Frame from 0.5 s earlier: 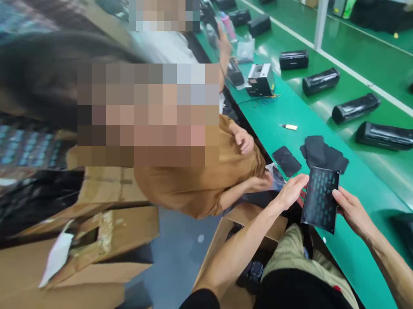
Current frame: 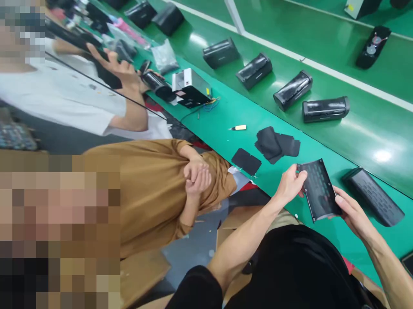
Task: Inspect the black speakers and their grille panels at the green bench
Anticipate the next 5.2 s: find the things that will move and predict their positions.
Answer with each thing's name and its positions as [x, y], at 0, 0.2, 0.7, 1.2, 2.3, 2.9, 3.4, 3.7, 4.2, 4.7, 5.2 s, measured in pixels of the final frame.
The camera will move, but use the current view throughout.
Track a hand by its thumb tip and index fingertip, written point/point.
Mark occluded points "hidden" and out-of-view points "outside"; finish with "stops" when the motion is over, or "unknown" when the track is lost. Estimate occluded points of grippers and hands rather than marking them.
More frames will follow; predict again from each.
black mesh-lined grille panel: [319, 190] [330, 184] [331, 173] [333, 171] [332, 167] [330, 168] [327, 169] hidden hidden hidden hidden
black speaker: [374, 197] [374, 197] [374, 197] [374, 197] [371, 200] [366, 188] [354, 175] [353, 176] [363, 164] [348, 188] [361, 192]
left hand: [307, 172]/[302, 177] [320, 167]/[313, 170] [326, 159]/[316, 164] [323, 159]/[324, 165] [316, 155]/[338, 167] [318, 159]/[341, 168] [331, 158]/[357, 168] [333, 159]/[355, 164] [344, 152]/[339, 144] [342, 162]/[336, 156] [337, 175]/[337, 186]
right hand: [334, 196]/[325, 187] [339, 199]/[333, 187] [340, 187]/[334, 183] [340, 180]/[334, 182] [386, 206]/[371, 206] [365, 192]/[385, 176] [342, 177]/[380, 161] [343, 177]/[380, 162] [356, 193]/[397, 184] [376, 199]/[373, 192] [357, 196]/[369, 186]

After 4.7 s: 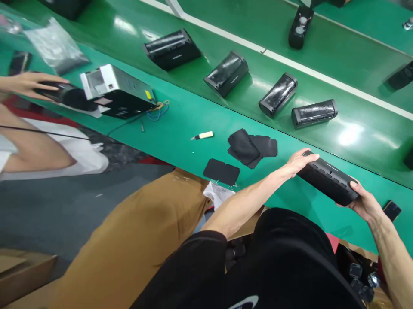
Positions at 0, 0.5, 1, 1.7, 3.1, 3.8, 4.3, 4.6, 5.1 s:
black speaker: [328, 179] [342, 179] [341, 187] [333, 193] hidden hidden hidden hidden [261, 130]
black mesh cloth sheet: [221, 172] [221, 172] [221, 172] [221, 172] [224, 173] [231, 173] [258, 161] [241, 156] hidden
left hand: [320, 157]/[313, 151] [317, 170]/[318, 179] [325, 187]/[322, 160] [314, 178]/[308, 171] [221, 180]/[219, 177] [223, 172]/[219, 171] [251, 160]/[248, 153] [228, 185]/[229, 181] [207, 193]/[209, 191]
right hand: [351, 185]/[348, 178] [337, 186]/[345, 173] [336, 207]/[352, 175] [345, 198]/[342, 192] [300, 173]/[304, 176] [266, 185]/[272, 184] [265, 168]/[274, 157] [249, 168]/[257, 163] [238, 172]/[246, 170]

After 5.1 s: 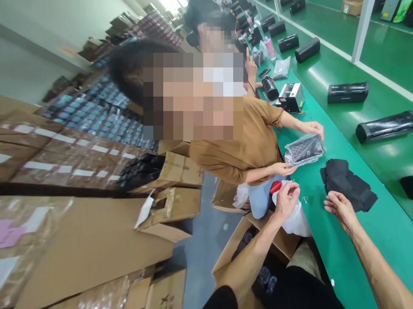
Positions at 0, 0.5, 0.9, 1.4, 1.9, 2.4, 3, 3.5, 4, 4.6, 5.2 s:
black perforated grille panel: hidden hidden [314, 150] [354, 224] [351, 254] [382, 276] [401, 298] [408, 301] [412, 301] [409, 307] outside
black perforated grille panel: hidden hidden hidden hidden hidden hidden hidden [321, 172] [323, 170] [391, 298] [387, 289]
clear plastic bag: hidden hidden [317, 147] [357, 223] [354, 255] [363, 263] hidden hidden hidden [361, 258] [353, 296]
left hand: [298, 189]/[298, 188] [306, 176]/[303, 171] [313, 161]/[315, 157] [353, 241]/[350, 234] [342, 226]/[333, 228] [364, 247]/[352, 250] unknown
right hand: [327, 193]/[329, 194] [336, 197]/[337, 198] [341, 191]/[342, 190] [376, 234]/[370, 232] [387, 265]/[370, 263] outside/[391, 284] unknown

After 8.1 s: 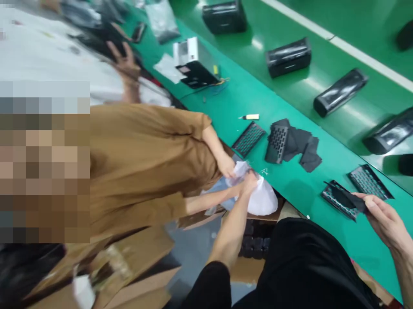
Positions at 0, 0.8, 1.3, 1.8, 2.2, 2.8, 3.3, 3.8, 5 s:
black perforated grille panel: [370, 182] [370, 182] [372, 186] [366, 185] [387, 201] [397, 223] [395, 222] [397, 220] [391, 216]
black mesh cloth sheet: [348, 197] [367, 202] [377, 184] [370, 185] [395, 201] [407, 226] [405, 224] [406, 221] [400, 217]
left hand: [265, 173]/[259, 170] [361, 192]/[349, 195] [365, 176]/[361, 175] [359, 166]/[356, 165] [385, 182]/[365, 174] [387, 201]/[366, 188] [384, 198]/[366, 186] [386, 200]/[369, 186] [377, 197]/[367, 185]
right hand: [366, 200]/[357, 199] [389, 212]/[376, 209] [384, 194]/[378, 203] [388, 191]/[386, 198] [412, 209]/[400, 206] outside/[412, 230] outside/[410, 227] outside/[410, 225] outside/[408, 215]

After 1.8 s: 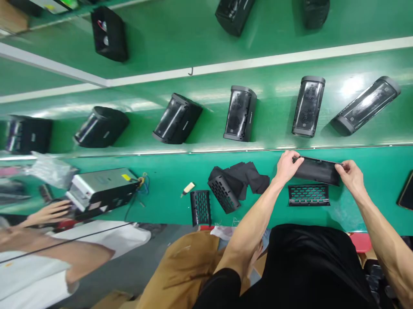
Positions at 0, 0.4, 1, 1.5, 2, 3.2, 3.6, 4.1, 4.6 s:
black perforated grille panel: [317, 171] [323, 193] [331, 220] [331, 217] [332, 213] [329, 210] [329, 207] [328, 205] [325, 206]
black mesh cloth sheet: [317, 171] [323, 193] [331, 219] [331, 216] [332, 213] [329, 210] [329, 206] [328, 204] [325, 206]
left hand: [301, 159]/[299, 159] [304, 184]/[295, 178] [304, 215]/[295, 200] [303, 210]/[296, 197] [306, 211]/[297, 196] [301, 209]/[297, 193] [302, 205]/[297, 190] [300, 203]/[297, 189] [308, 177]/[320, 201]
right hand: [335, 164]/[341, 167] [343, 189]/[343, 179] [357, 213]/[355, 206] [357, 211]/[353, 202] [356, 207]/[353, 199] [357, 200]/[349, 188] [354, 196]/[348, 184] [354, 195]/[346, 183] [344, 190]/[335, 183]

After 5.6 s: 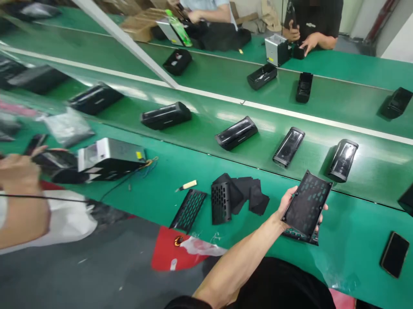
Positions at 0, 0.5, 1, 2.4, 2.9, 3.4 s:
black speaker: [382, 185] [361, 236] [332, 227] [326, 221] [327, 228] [324, 243]
black perforated grille panel: [307, 204] [310, 217] [313, 219] hidden hidden hidden
black mesh cloth sheet: [307, 204] [310, 217] hidden hidden hidden hidden
left hand: [299, 185]/[325, 200] [296, 203]/[323, 212] [309, 212]/[333, 213] [301, 196]/[303, 183] [300, 218]/[302, 188] [295, 235]/[299, 196]

